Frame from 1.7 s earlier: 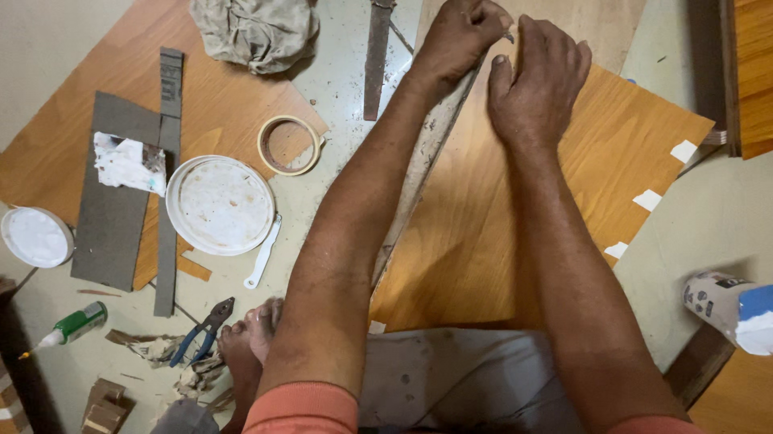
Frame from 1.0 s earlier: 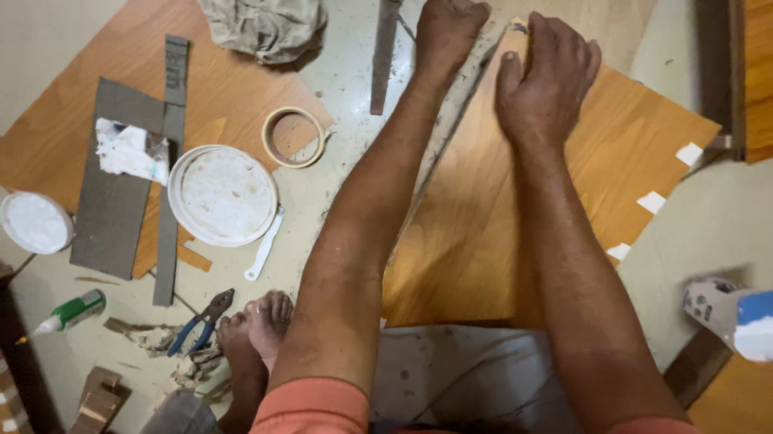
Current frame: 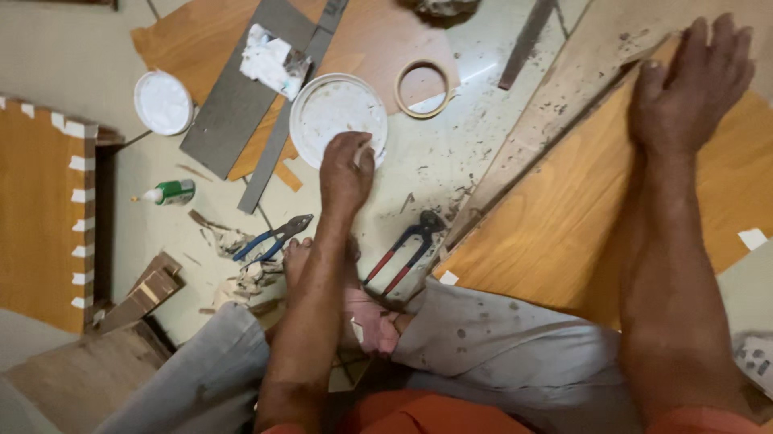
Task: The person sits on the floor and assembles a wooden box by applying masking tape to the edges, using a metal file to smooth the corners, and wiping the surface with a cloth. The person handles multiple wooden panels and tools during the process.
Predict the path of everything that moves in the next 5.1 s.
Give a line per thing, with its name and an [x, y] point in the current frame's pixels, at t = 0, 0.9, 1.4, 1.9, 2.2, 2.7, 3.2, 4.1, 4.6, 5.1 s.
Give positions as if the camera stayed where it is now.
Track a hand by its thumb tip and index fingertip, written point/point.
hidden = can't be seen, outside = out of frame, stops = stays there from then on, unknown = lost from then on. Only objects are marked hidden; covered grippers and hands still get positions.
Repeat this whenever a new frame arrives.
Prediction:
crumpled grey cloth: [444, 8] hidden hidden hidden [524, 181] [567, 129] [497, 192] [510, 197] [477, 207] [431, 192]
left hand: [367, 154]/[367, 140] [475, 104]/[457, 78] unknown
right hand: [656, 63]/[697, 31] [604, 137]/[657, 109] [630, 150]/[659, 117] [642, 152]/[672, 125] [637, 148]/[663, 121] [630, 154]/[654, 126] [624, 143]/[641, 122] [617, 148]/[636, 126] [618, 139]/[630, 126] [632, 140]/[640, 123]

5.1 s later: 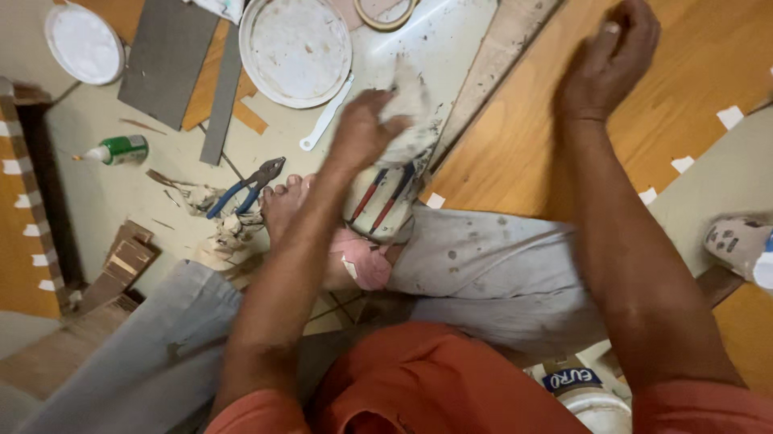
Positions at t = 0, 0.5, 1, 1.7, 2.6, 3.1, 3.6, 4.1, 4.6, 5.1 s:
wooden box panel with masking tape tabs: [610, 121] [610, 121] [610, 121] [610, 121] [606, 134] [616, 157] [584, 174] [576, 157] [587, 189] [601, 185]
crumpled grey cloth: [405, 115] [533, 48] [436, 67] [303, 92] [272, 72] stops
left hand: [408, 128]/[393, 104] [561, 37]/[542, 18] unknown
right hand: [610, 26]/[618, 6] [623, 45]/[635, 17] [600, 41]/[616, 16] [529, 78]/[544, 61] [592, 275]/[568, 251] [609, 274]/[589, 250] [668, 253]/[658, 236] [635, 243]/[625, 230] [647, 242]/[643, 240] [664, 132]/[696, 106]

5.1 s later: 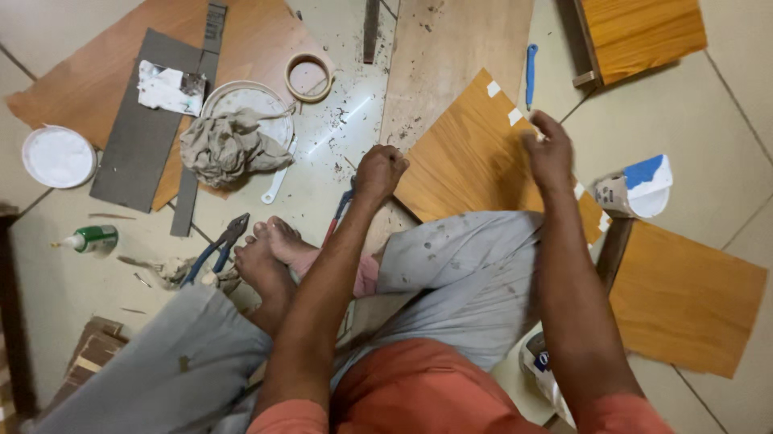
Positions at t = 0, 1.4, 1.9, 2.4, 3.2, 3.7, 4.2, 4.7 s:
wooden box panel with masking tape tabs: [489, 169] [510, 212] stops
long flat metal file: [371, 29] hidden hidden hidden [410, 1] [421, 13] [570, 12] [534, 61]
left hand: [409, 161]/[400, 158] [365, 194]/[354, 199] [311, 214]/[298, 214] [232, 197]/[228, 196] [361, 51]/[348, 41] [322, 93]/[312, 84] [429, 56]/outside [401, 130]/[399, 100]
right hand: [522, 135]/[533, 115] [474, 92]/[473, 80] unknown

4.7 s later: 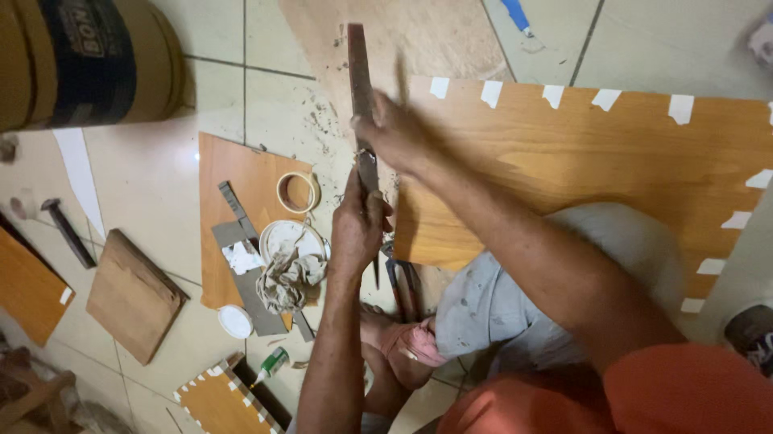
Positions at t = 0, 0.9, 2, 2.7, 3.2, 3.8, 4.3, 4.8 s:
long flat metal file: [364, 133] [408, 129] [409, 139] [397, 144] [356, 100] [340, 59] [365, 66] [414, 54]
left hand: [373, 194]/[357, 160] [405, 185]/[390, 136] [407, 193]/[396, 145] [388, 188]/[384, 139] [297, 111]/[335, 108] [352, 47]/[338, 54] [401, 66]/[399, 43] [436, 57]/[435, 73]
right hand: [366, 108]/[377, 85] [426, 61]/[410, 62] [405, 55]/[408, 60] [406, 50]/[406, 29] [426, 39]/[422, 20] [430, 41]/[427, 28] [430, 42]/[425, 32] [424, 52]/[423, 38]

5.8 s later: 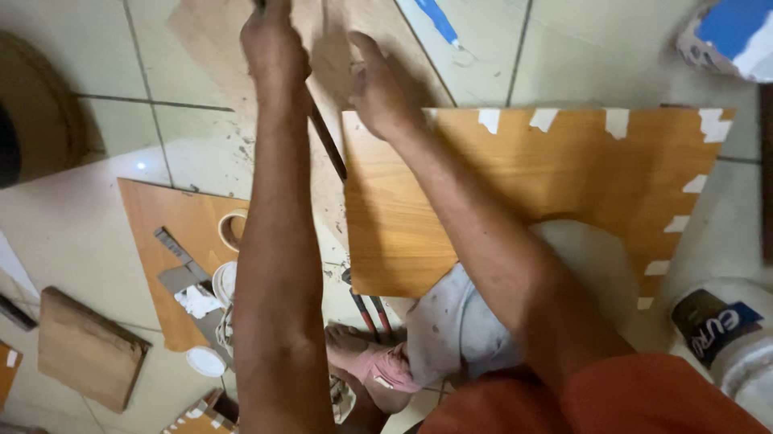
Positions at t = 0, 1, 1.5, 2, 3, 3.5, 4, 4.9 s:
long flat metal file: [308, 106] [343, 273] [328, 235] [340, 208] [352, 184] [358, 221] [363, 218] [369, 230]
left hand: outside/[292, 25] [343, 281]/[345, 259] [341, 268]/[317, 227] [339, 268]/[322, 219] [363, 225]/[340, 182] [369, 283]/[343, 241] [381, 252]/[363, 220] [381, 274]/[362, 248]
right hand: [354, 68]/[348, 34] [337, 97]/[336, 74] [327, 94]/[327, 64] [322, 88]/[327, 84] [296, 162]/[277, 141] [294, 182]/[291, 152] unknown

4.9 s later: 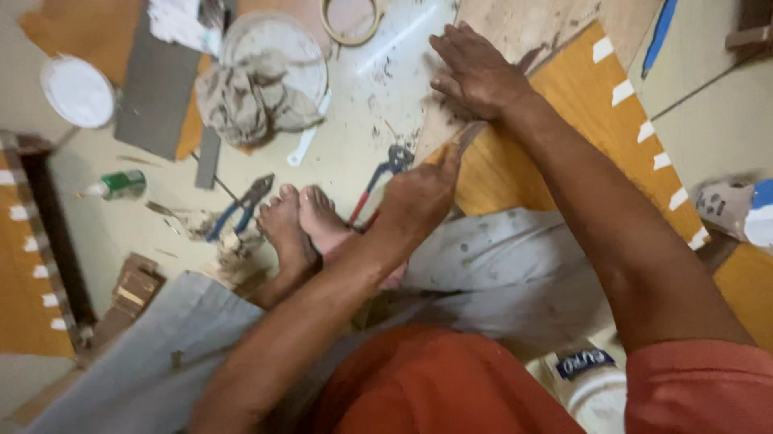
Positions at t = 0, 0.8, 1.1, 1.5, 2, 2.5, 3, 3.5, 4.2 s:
long flat metal file: [465, 135] [441, 158] [438, 154] [430, 165] [382, 160] [376, 81] [384, 88] stops
left hand: [438, 176]/[448, 142] [412, 210]/[421, 173] [410, 205]/[422, 165] [403, 219]/[413, 178] [353, 183]/[378, 149] [361, 125]/[355, 94] [419, 174]/[414, 164] [415, 161]/[414, 158] [322, 97]/[298, 67]
right hand: [432, 86]/[431, 39] [406, 105]/[401, 67] [407, 113]/[404, 73] [398, 115]/[392, 82] [426, 87]/[427, 45] [454, 151]/[446, 134] [435, 149]/[437, 144] [449, 122]/[443, 108] [509, 80]/[512, 54]

